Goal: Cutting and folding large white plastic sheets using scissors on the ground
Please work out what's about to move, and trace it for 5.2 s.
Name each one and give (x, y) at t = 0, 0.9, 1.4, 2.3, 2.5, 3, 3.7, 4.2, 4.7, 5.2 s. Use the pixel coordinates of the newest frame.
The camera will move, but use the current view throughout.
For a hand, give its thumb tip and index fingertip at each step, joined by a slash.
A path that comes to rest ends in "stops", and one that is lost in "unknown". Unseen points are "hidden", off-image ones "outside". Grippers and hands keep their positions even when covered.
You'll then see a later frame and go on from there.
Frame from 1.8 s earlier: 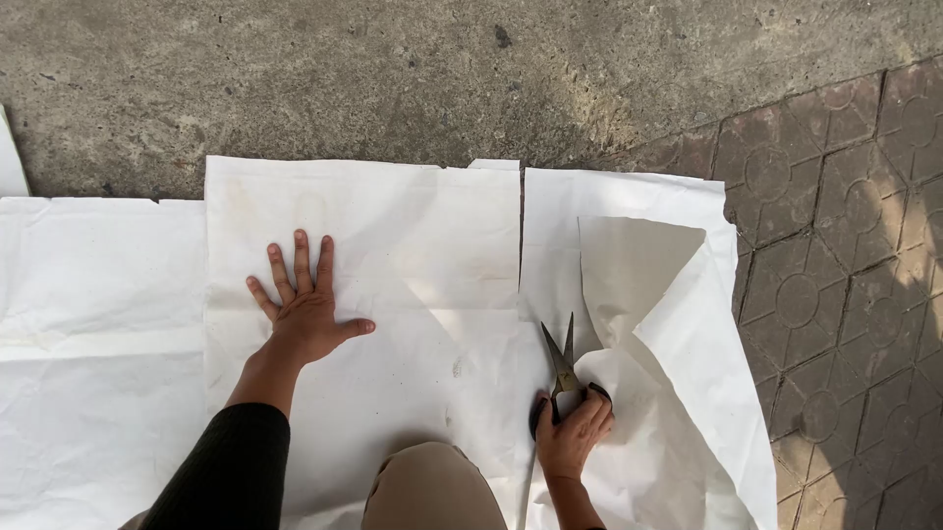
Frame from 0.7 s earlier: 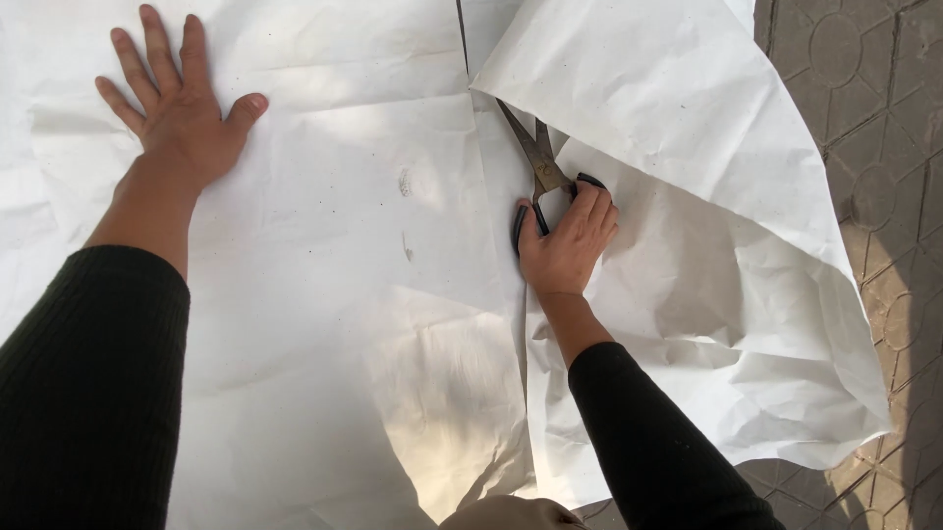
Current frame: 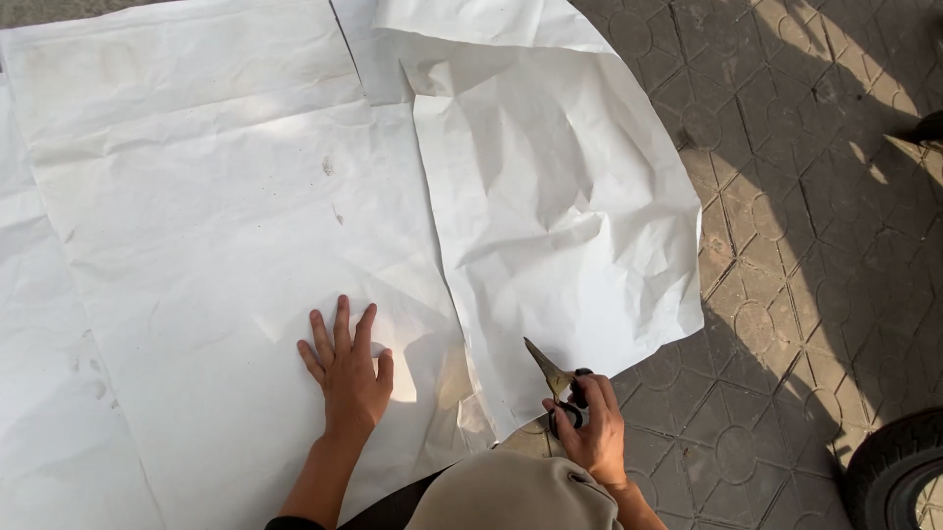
black-handled scissors: (561, 387) (760, 444) (758, 458) (758, 458) (758, 458) (758, 458) (758, 458) (758, 458) hidden hidden
crumpled white plastic sheet: (553, 206) (501, 201) (493, 201) (550, 227) (583, 192) (536, 203) (525, 202) (546, 25) stops
smudged folded white plastic sheet: (236, 250) (236, 250) (236, 250) (236, 250) (236, 250) (271, 269) (202, 195) (362, 252) (468, 233) (502, 234)
left hand: (378, 354)/(371, 309) (500, 389)/(485, 407) (504, 416)/(499, 418) (531, 412)/(509, 416) (543, 447)/(542, 417) (414, 424)/(430, 392) (252, 241)/(265, 238) (554, 451)/(565, 442) (549, 429)/(547, 422) (430, 372)/(384, 330)
right hand: (548, 402)/(571, 384) (667, 455)/(690, 454) (701, 334)/(727, 322) (615, 362)/(613, 377) (671, 323)/(679, 322) (583, 362)/(579, 377) (553, 370)/(553, 417) (516, 277)/(518, 274) (588, 227)/(587, 240) (612, 177)/(630, 168)

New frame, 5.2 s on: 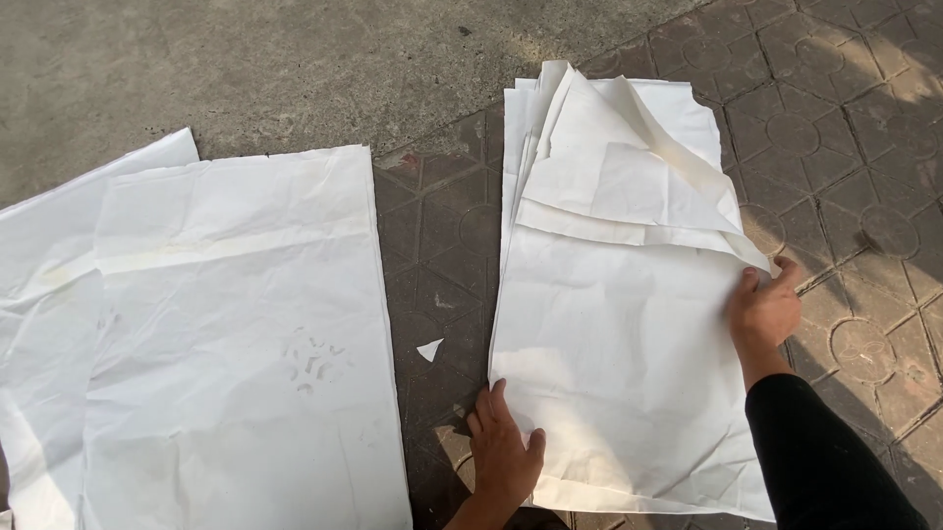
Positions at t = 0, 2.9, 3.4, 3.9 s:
smudged folded white plastic sheet: (626, 317) (646, 347) (583, 335) (308, 287)
left hand: (538, 434)/(501, 382) (554, 330)/(534, 297) (490, 244)/(478, 235) (123, 406)/(156, 419)

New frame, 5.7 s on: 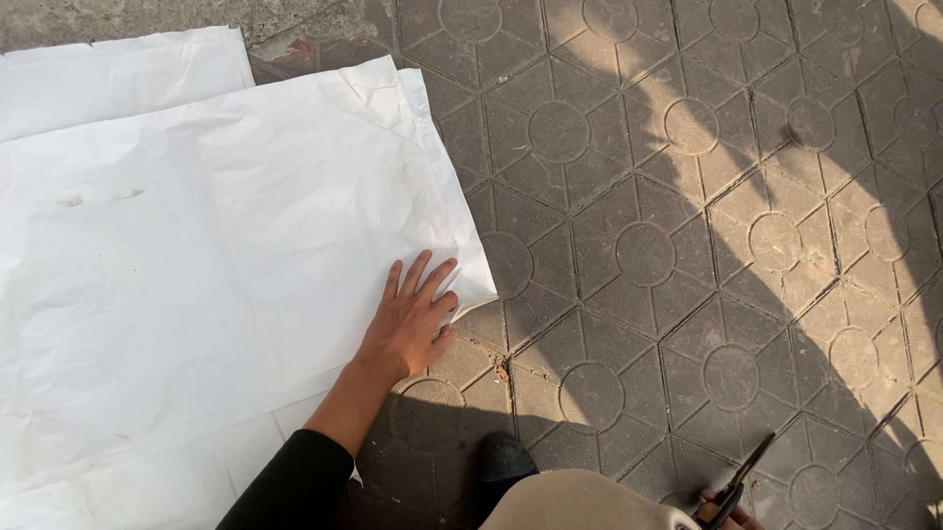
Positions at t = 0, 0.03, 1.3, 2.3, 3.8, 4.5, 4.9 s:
black-handled scissors: (732, 490) (724, 484) (512, 401) (626, 402) (578, 332) (624, 324) (624, 324)
smudged folded white plastic sheet: (206, 258) (208, 258) (247, 254) (259, 268) (235, 277) (234, 283) (249, 278)
small square white plastic scrap: hidden hidden (519, 324) (519, 324) (519, 324) (519, 342) (644, 311)
left hand: (448, 332)/(449, 311) (446, 327)/(447, 311) (473, 333)/(467, 334) (470, 344)/(465, 350) (456, 369)/(452, 372) (456, 372)/(449, 364) (496, 373)/(485, 336)
right hand: (697, 505)/(698, 492) (697, 505)/(698, 492) (498, 394)/(513, 435) (624, 408)/(624, 438) (583, 358)/(599, 342) (532, 348)/(533, 365) (650, 341)/(660, 313)

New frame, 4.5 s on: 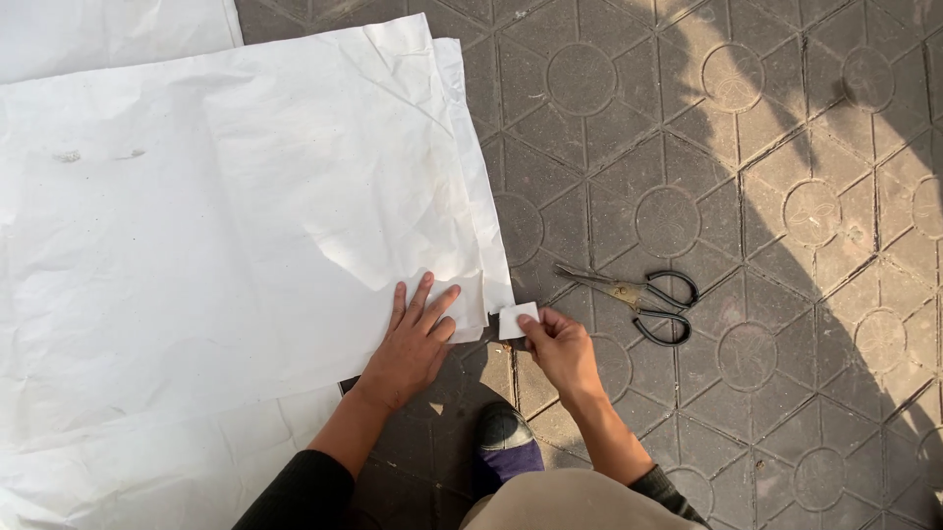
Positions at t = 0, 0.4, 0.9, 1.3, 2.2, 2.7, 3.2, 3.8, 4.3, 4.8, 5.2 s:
black-handled scissors: (634, 296) (634, 296) (654, 328) (652, 324) (558, 401) (533, 372) (521, 352) (519, 343) (520, 353) (526, 343) (530, 332)
smudged folded white plastic sheet: (214, 236) (228, 231) (231, 228) (234, 222) (227, 224) (231, 228) (226, 228) (222, 236) (186, 241) (190, 255) (197, 258)
small square white plastic scrap: (517, 319) (670, 289) (681, 352) (683, 352) (563, 453) (533, 418) (516, 394) (516, 376) (521, 417) (537, 414) (561, 406)
left hand: (453, 340)/(445, 332) (495, 343)/(485, 304) (494, 315)/(511, 280) (494, 312)/(498, 288) (489, 306)/(489, 283) (490, 302)/(486, 294) (493, 303)/(488, 294) (488, 306)/(488, 298) (475, 318)/(482, 296) (476, 318)/(483, 308) (484, 325)/(491, 326)
right hand: (535, 318)/(535, 336) (663, 317)/(676, 287) (662, 376)/(676, 355) (632, 361)/(654, 364) (578, 407)/(548, 440) (554, 362)/(511, 406) (540, 342)/(508, 391) (534, 327)/(512, 380) (540, 333)/(515, 386) (545, 323)/(523, 379) (547, 310)/(515, 368)

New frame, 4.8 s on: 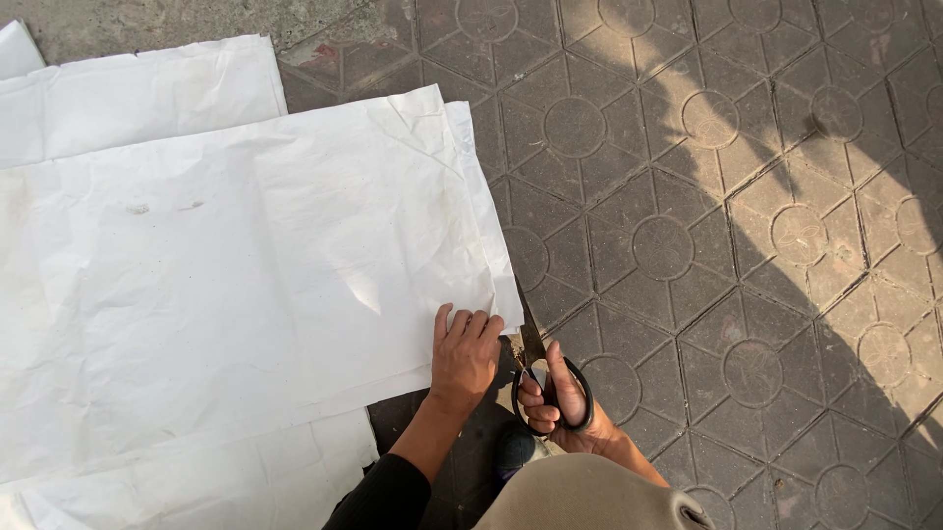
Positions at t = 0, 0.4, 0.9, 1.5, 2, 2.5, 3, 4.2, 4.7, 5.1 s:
black-handled scissors: (536, 358) (538, 346) (551, 339) (567, 331) (550, 340) (555, 334) (556, 326) hidden (560, 286) (544, 282)
smudged folded white plastic sheet: (243, 287) (252, 287) (274, 265) (297, 242) (258, 291) (261, 298) (264, 295) hidden hidden (300, 274)
small square white plastic scrap: (538, 377) (534, 369) (548, 361) (565, 352) (552, 354) (559, 348) (557, 338) hidden (555, 298) (538, 289)

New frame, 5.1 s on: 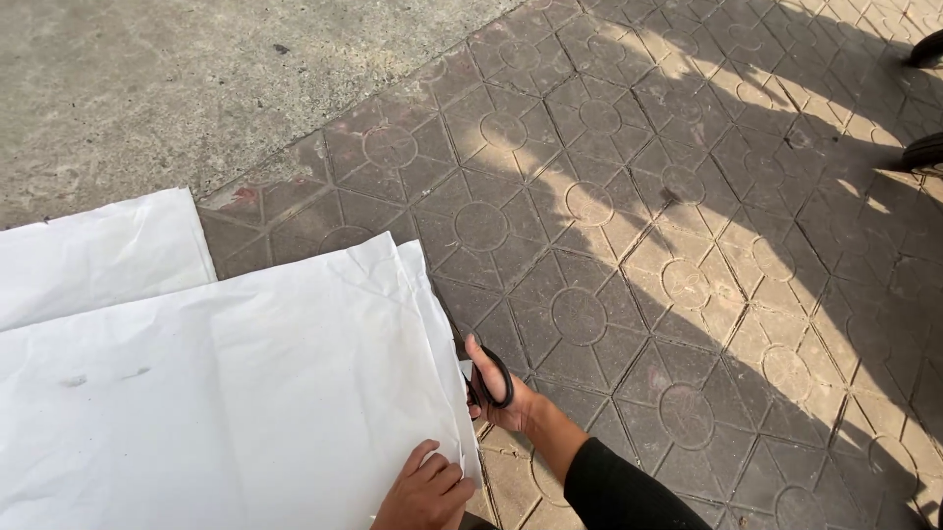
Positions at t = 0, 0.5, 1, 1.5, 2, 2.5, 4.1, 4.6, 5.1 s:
black-handled scissors: (471, 364) (465, 336) (461, 322) (455, 313) (481, 292) (530, 285) (550, 316) stops
smudged folded white plastic sheet: (221, 405) (219, 409) (206, 420) (178, 444) (195, 421) (190, 425) (356, 231) (197, 332) (215, 330)
white plastic sheet with tape stripe: (103, 258) (103, 258) (103, 258) (103, 258) (103, 258) (103, 258) (103, 258) outside outside
small square white plastic scrap: (467, 371) (464, 351) (460, 336) (456, 328) (483, 313) (544, 290) hidden hidden hidden
left hand: (465, 477)/(460, 489) (449, 495)/(457, 502) (459, 503)/(454, 515) (447, 503)/(450, 520) (456, 503)/(461, 514) (452, 500)/(455, 518) outside outside outside
right hand: (468, 335)/(456, 387) (469, 319)/(435, 365) (459, 309)/(435, 341) (453, 301)/(441, 332) (491, 285)/(448, 328) (526, 287)/(518, 307) (519, 116)/(545, 95) (447, 228)/(460, 198) (472, 217)/(489, 182)

